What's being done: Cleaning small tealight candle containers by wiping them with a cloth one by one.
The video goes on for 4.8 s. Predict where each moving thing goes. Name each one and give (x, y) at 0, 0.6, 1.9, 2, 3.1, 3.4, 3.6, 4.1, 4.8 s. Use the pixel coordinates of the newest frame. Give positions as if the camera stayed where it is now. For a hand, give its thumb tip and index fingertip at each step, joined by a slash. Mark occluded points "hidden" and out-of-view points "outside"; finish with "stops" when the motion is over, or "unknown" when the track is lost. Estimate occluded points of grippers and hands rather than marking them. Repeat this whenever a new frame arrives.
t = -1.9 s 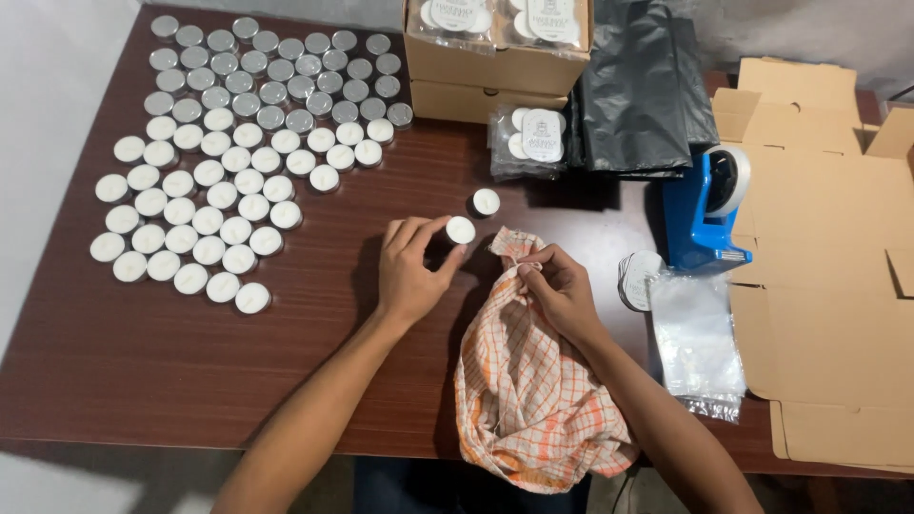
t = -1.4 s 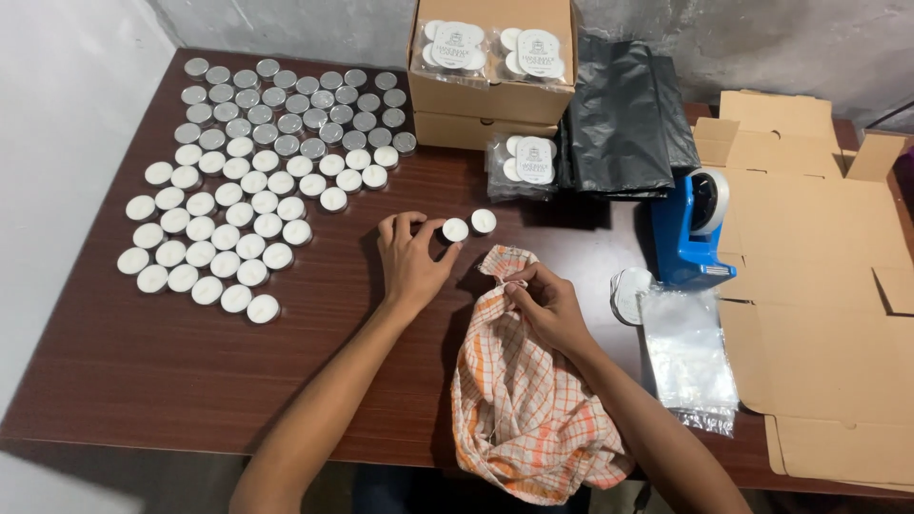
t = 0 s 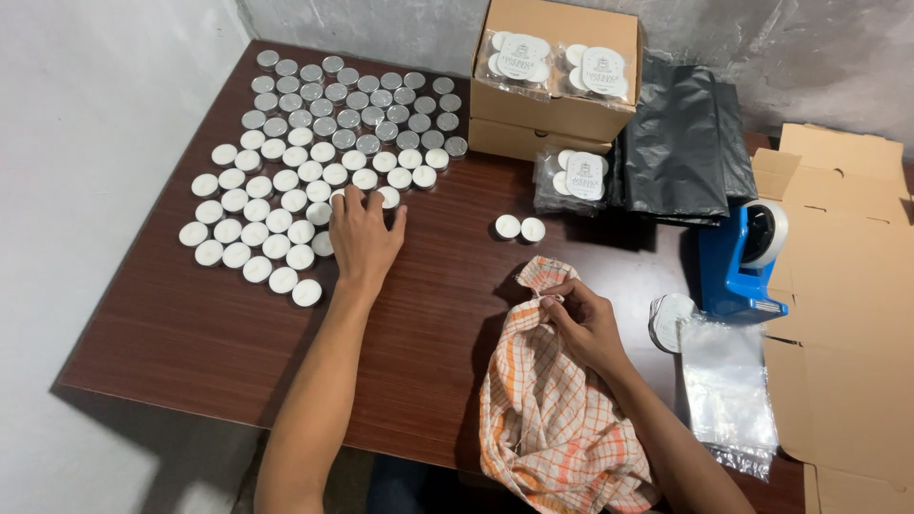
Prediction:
white tealight candle: (387, 197) (410, 208) (535, 299) stops
left hand: (400, 210)/(378, 204) (420, 220)/(396, 206) (539, 319)/(538, 280) (538, 315)/(537, 278) (540, 316)/(537, 273) (536, 316)/(533, 278) (529, 317)/(527, 286) stops
right hand: (547, 303)/(542, 295) (551, 298)/(547, 286) (565, 302)/(570, 284) (561, 301)/(570, 279) (551, 309)/(552, 279) (545, 310)/(539, 279) (541, 316)/(537, 278) (541, 315)/(538, 281) (541, 320)/(541, 286)

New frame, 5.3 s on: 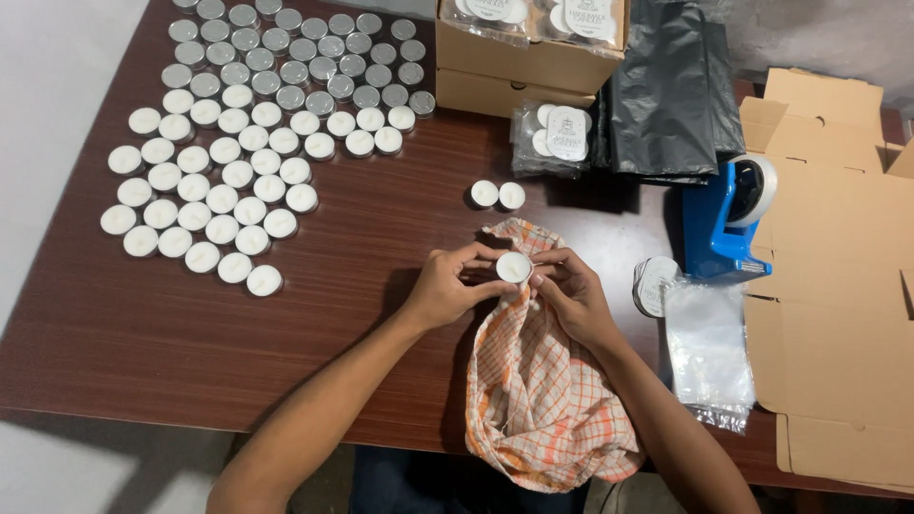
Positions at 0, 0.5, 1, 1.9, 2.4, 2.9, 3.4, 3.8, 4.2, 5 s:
left hand: (513, 289)/(507, 256) (517, 285)/(512, 249) (514, 290)/(509, 255) (516, 294)/(510, 264) (517, 294)/(506, 265) (513, 294)/(505, 267) (515, 294)/(504, 266) (512, 293)/(506, 265) (512, 285)/(512, 234) (512, 282)/(509, 245)

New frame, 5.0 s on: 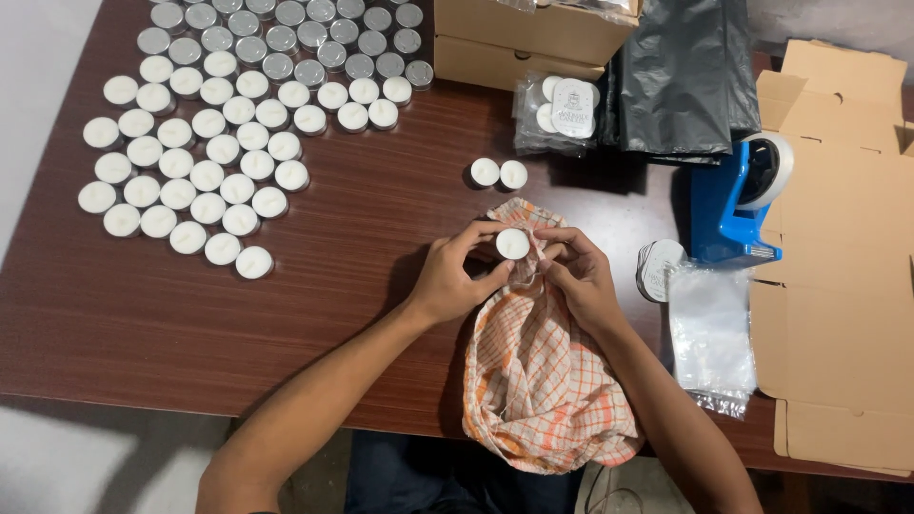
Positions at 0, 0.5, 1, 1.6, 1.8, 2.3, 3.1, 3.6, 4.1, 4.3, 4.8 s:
left hand: (515, 266)/(513, 226) (503, 254)/(498, 219) (518, 266)/(516, 227) (519, 266)/(518, 228) (520, 267)/(519, 230) (519, 264)/(518, 225) (517, 273)/(521, 236) (516, 270)/(519, 234) (518, 273)/(512, 243) (517, 274)/(509, 243) (518, 277)/(505, 247)
right hand: (537, 262)/(538, 234) (553, 251)/(556, 243) (553, 246)/(543, 241) (540, 258)/(539, 223) (539, 257)/(532, 227) (534, 260)/(530, 233) (527, 271)/(528, 233) (527, 270)/(530, 240) (528, 267)/(532, 239) (536, 260)/(534, 246) (528, 262)/(529, 242)

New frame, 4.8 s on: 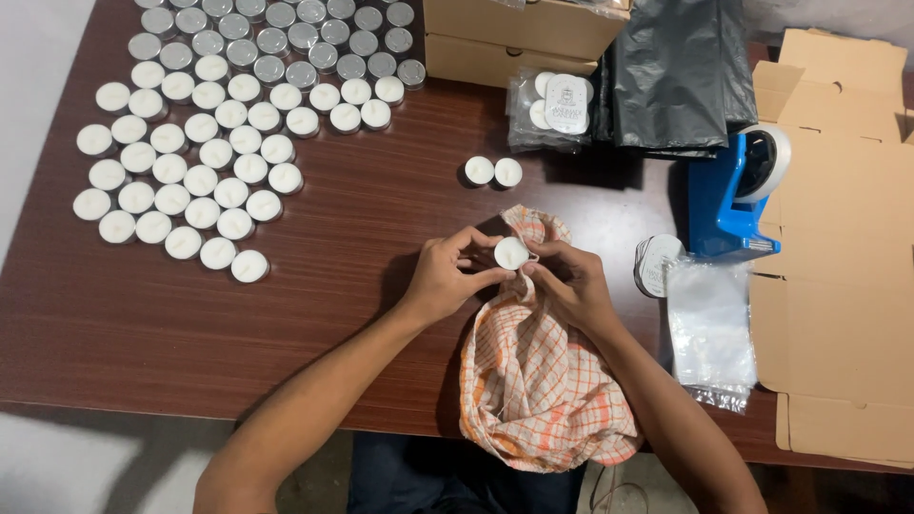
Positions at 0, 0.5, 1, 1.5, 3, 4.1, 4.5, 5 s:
left hand: (512, 277)/(499, 247) (505, 255)/(511, 221) (512, 268)/(504, 237) (511, 271)/(499, 244) (511, 275)/(499, 246) (512, 271)/(511, 227) stops

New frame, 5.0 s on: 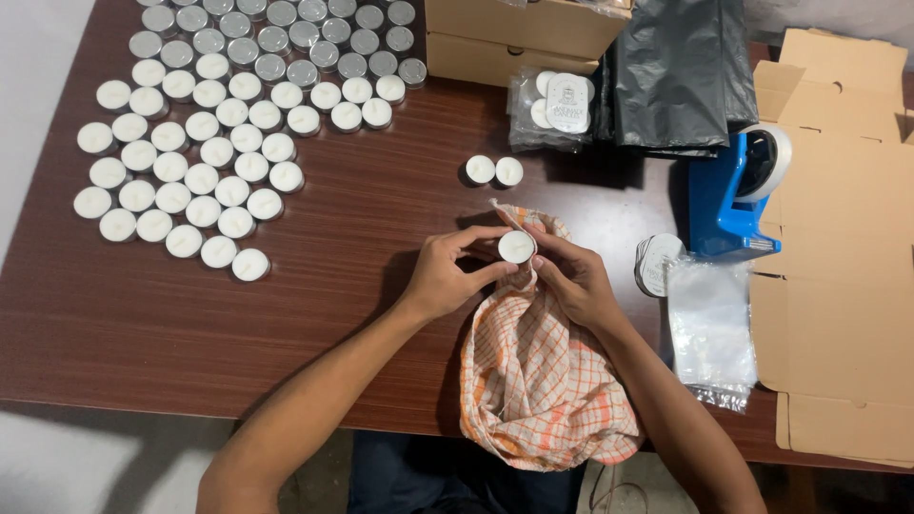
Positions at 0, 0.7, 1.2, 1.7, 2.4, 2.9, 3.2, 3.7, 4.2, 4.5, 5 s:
left hand: (517, 268)/(512, 226) (516, 268)/(509, 231) (517, 271)/(505, 240) (518, 273)/(508, 241) (516, 274)/(505, 242) (518, 276)/(505, 244) (517, 275)/(504, 243) (517, 275)/(503, 244) (517, 275)/(500, 244) (518, 272)/(511, 227) (521, 269)/(517, 227)

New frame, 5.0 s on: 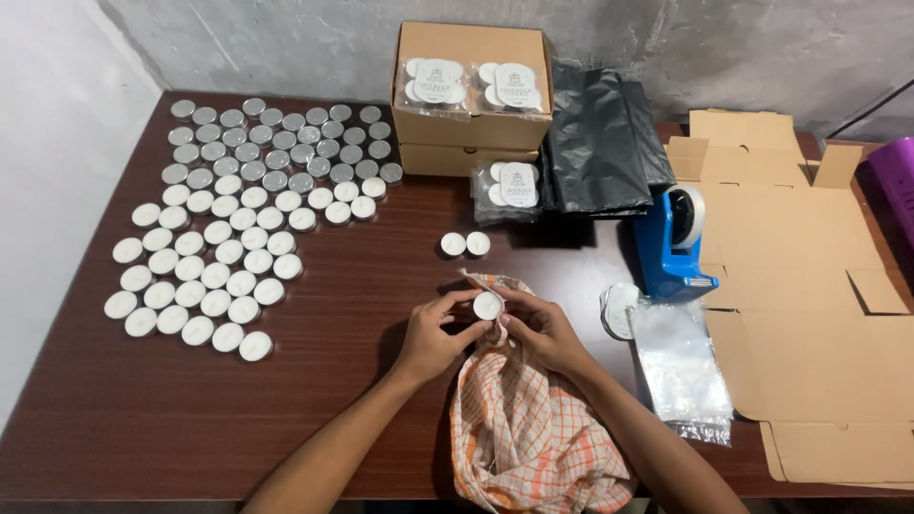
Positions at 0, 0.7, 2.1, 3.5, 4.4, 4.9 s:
right hand: (501, 317)/(492, 283) (501, 318)/(490, 292) (505, 310)/(494, 298) (506, 315)/(498, 307) (505, 304)/(495, 286) (499, 321)/(492, 286)

